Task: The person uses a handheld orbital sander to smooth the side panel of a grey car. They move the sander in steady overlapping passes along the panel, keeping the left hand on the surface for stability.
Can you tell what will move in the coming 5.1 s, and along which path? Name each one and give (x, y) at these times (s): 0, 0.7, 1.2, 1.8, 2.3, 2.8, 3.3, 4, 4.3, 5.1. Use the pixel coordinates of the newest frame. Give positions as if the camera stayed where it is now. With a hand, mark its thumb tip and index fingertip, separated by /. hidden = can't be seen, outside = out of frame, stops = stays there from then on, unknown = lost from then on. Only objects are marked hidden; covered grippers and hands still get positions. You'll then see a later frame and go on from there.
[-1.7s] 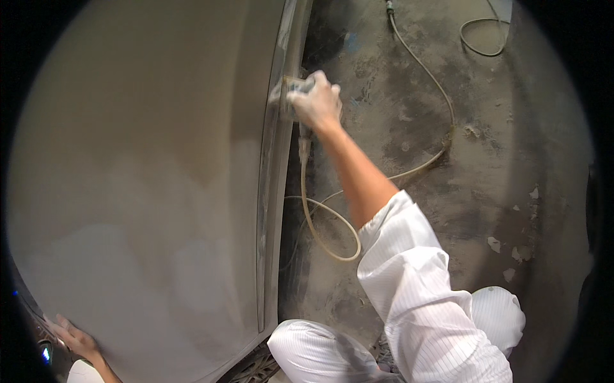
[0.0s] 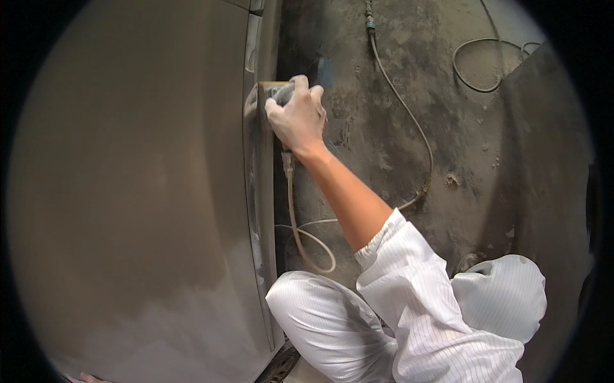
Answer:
pneumatic orbital sander: (276, 100) (270, 78) (279, 104) (280, 163) (290, 78) (290, 119) (232, 230) (218, 189) (236, 73) (231, 59)
right hand: (271, 106)/(292, 91) (266, 86)/(283, 68) (278, 88)/(293, 92) (286, 140)/(289, 147) (297, 62)/(295, 72) (289, 118)/(312, 110) (234, 247)/(231, 220) (221, 203)/(219, 166) (233, 79)/(253, 58) (231, 69)/(246, 40)

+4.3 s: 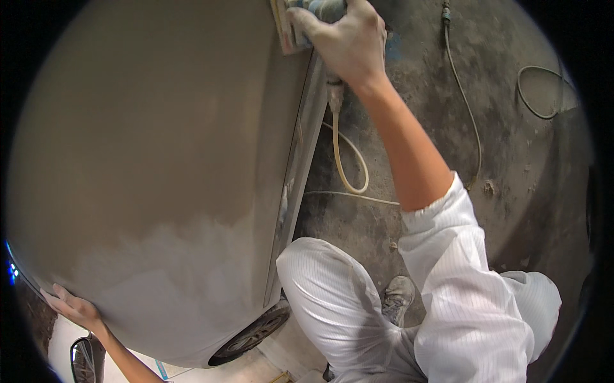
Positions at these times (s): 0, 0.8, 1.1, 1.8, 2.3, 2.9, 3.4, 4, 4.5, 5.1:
pneumatic orbital sander: (302, 19) (300, 2) (282, 66) (279, 115) (182, 210) (214, 228) (241, 183) (259, 188) (142, 211) (135, 243)
right hand: (298, 25)/(324, 7) (297, 13)/outside (278, 84)/(303, 54) (279, 130)/(294, 93) (204, 226)/(172, 217) (229, 239)/(207, 244) (264, 201)/(233, 189) (279, 208)/(248, 197) (176, 227)/(136, 221) (162, 252)/(127, 258)

